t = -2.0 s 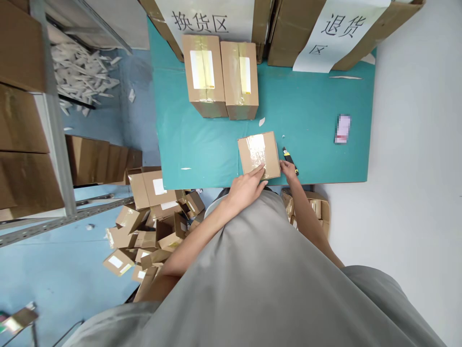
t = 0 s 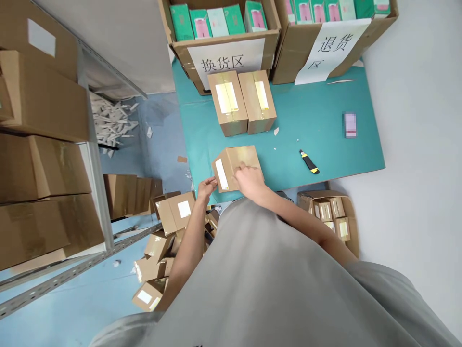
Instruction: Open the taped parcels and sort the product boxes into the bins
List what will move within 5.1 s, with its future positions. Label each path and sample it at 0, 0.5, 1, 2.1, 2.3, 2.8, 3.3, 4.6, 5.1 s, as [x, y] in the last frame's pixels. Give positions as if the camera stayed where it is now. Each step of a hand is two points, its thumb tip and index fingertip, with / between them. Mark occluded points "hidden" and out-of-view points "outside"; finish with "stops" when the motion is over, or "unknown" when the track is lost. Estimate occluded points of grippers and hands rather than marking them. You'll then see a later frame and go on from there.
taped cardboard parcel with white labels: [237, 169] [256, 163] [258, 160] [281, 152] [275, 153] [256, 161] [255, 162] [255, 162] [257, 158]
yellow and black utility knife: [309, 162] [309, 162] [309, 162] [309, 162] [309, 162] [309, 162] [309, 162] [309, 162] [296, 158]
sealed cardboard parcel with wide label: [228, 101] [228, 101] [228, 101] [228, 101] [228, 101] [228, 101] [224, 102] [257, 93] [257, 93]
sealed cardboard parcel with narrow label: [258, 99] [258, 99] [258, 99] [258, 99] [258, 99] [258, 99] [256, 99] [286, 87] [286, 87]
left hand: [220, 180]/[217, 177] [240, 172]/[233, 164] [236, 161]/[235, 164] [298, 170]/[296, 158] [280, 167]/[273, 157] [240, 170]/[236, 168] [214, 122]/[204, 119] [247, 130]/[228, 120] [242, 161]/[219, 157]
right hand: [235, 176]/[236, 175] [277, 164]/[278, 164] [282, 146]/[277, 152] [304, 152]/[300, 159] [301, 154]/[298, 160] [276, 157]/[280, 159] [258, 119]/[262, 114] [290, 136]/[299, 127] [291, 158]/[293, 154]

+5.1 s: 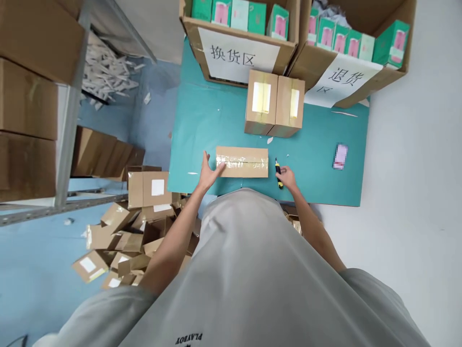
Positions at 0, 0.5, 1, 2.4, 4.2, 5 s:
taped cardboard parcel with white labels: [242, 162] [251, 167] [251, 169] [251, 170] [259, 168] [261, 167]
yellow and black utility knife: [279, 174] [274, 171] [235, 167] [280, 170] [283, 163] [245, 174]
left hand: [224, 161]/[203, 150] [239, 171]/[224, 152] [232, 177]/[231, 160] [232, 176]/[231, 160] [242, 175]/[242, 157] [248, 161]/[242, 156]
right hand: [276, 173]/[279, 170] [280, 167]/[279, 167] [247, 170]/[246, 166] [287, 172]/[282, 171] [273, 163]/[280, 166] [254, 183]/[254, 170]

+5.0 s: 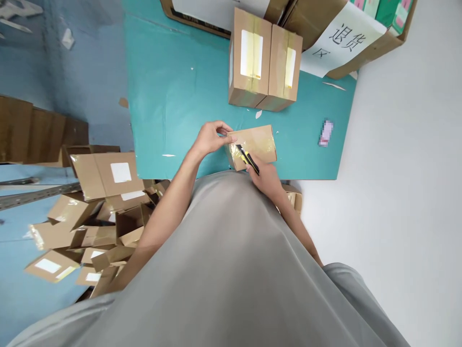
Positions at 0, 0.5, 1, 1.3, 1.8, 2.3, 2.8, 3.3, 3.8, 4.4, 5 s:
yellow and black utility knife: [248, 159] [238, 159] [235, 162] [235, 164] [236, 167] [285, 151] [276, 155] [274, 152] [276, 158] [274, 151] [275, 164]
left hand: [239, 140]/[231, 134] [237, 141]/[232, 134] [235, 140]/[231, 135] [235, 141]/[231, 136] [234, 138]/[231, 134] [265, 144]/[263, 132] [274, 148]/[271, 139] stops
right hand: [249, 165]/[247, 151] [239, 164]/[239, 150] [238, 173]/[240, 160] [238, 176]/[239, 161] [244, 181]/[237, 166] [279, 155]/[278, 142] [277, 162]/[276, 149] [275, 164]/[275, 147] [276, 170]/[278, 154] [275, 161]/[278, 144] [276, 174]/[277, 161]

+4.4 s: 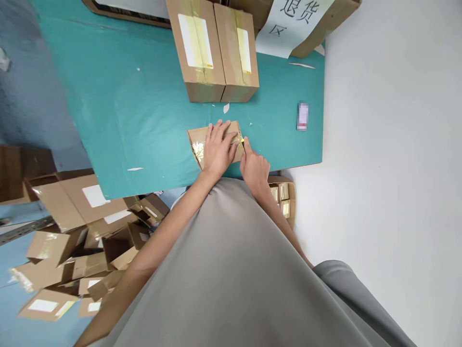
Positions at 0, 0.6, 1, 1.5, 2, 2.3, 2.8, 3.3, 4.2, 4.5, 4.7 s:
taped cardboard parcel with white labels: [216, 146] [218, 144] [198, 152] [191, 155] [222, 151] [222, 152] [222, 150] [222, 150] [221, 151] [217, 153] [206, 153]
yellow and black utility knife: [243, 145] [248, 159] [253, 150] [231, 150] [256, 143] [218, 156] [207, 158] [205, 156] [260, 146] [263, 150] [265, 149]
left hand: [239, 142]/[238, 133] [239, 141]/[239, 133] [211, 153]/[211, 138] [163, 167]/[158, 153] [201, 158]/[192, 146] [202, 160]/[195, 145] [202, 159]/[195, 144] [203, 161]/[195, 144] [199, 160]/[191, 145] [189, 160]/[182, 146] [175, 159]/[169, 147]
right hand: [246, 155]/[246, 137] [250, 169]/[250, 155] [251, 154]/[249, 154] [228, 145]/[227, 153] [253, 146]/[252, 144] [221, 159]/[216, 149] [213, 159]/[204, 153] [215, 155]/[204, 152] [267, 148]/[259, 146] [264, 153]/[259, 149] [256, 145]/[256, 147]

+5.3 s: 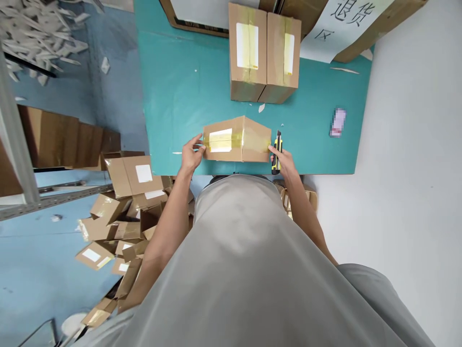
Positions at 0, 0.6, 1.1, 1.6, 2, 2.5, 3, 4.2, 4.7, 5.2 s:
taped cardboard parcel with white labels: [237, 140] [248, 148] [246, 146] [246, 146] [246, 148] [247, 150] [241, 151] [246, 151] stops
yellow and black utility knife: [277, 151] [279, 144] [250, 156] [234, 157] [227, 154] [226, 161] [227, 167] [228, 167] [275, 161] [270, 157]
left hand: [208, 144]/[203, 134] [224, 146]/[220, 134] [230, 137]/[228, 130] [230, 138]/[229, 132] [230, 139]/[230, 134] [228, 137]/[229, 135] [224, 133]/[225, 131] [227, 133]/[228, 132] [266, 151]/[269, 153] [265, 152]/[266, 154]
right hand: [267, 143]/[273, 150] [267, 143]/[270, 150] [247, 159]/[247, 150] [231, 162]/[235, 150] [227, 165]/[233, 153] [228, 174]/[232, 165] [226, 171]/[225, 165] [237, 176]/[231, 158] [275, 164]/[277, 153] [272, 163]/[277, 149]

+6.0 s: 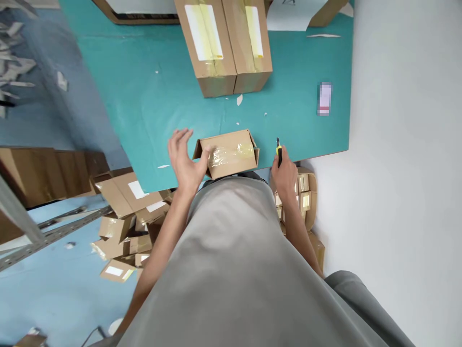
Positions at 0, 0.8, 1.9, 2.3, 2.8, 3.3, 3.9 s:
taped cardboard parcel with white labels: [228, 154] [226, 153] [227, 143] [229, 148] [228, 144] [226, 147] [225, 143]
yellow and black utility knife: [279, 154] [277, 143] stops
left hand: [213, 148]/[199, 133] [175, 159]/[184, 161] [199, 146]/[192, 145] [217, 169]/[192, 152] [226, 169]/[236, 152] [207, 169]/[209, 150] [217, 157]/[207, 128]
right hand: [276, 156]/[282, 146] [242, 148]/[257, 122] [251, 135]/[248, 132] [253, 123]/[253, 118] [228, 135]/[248, 109] [268, 138]/[268, 123] [246, 141]/[240, 129]

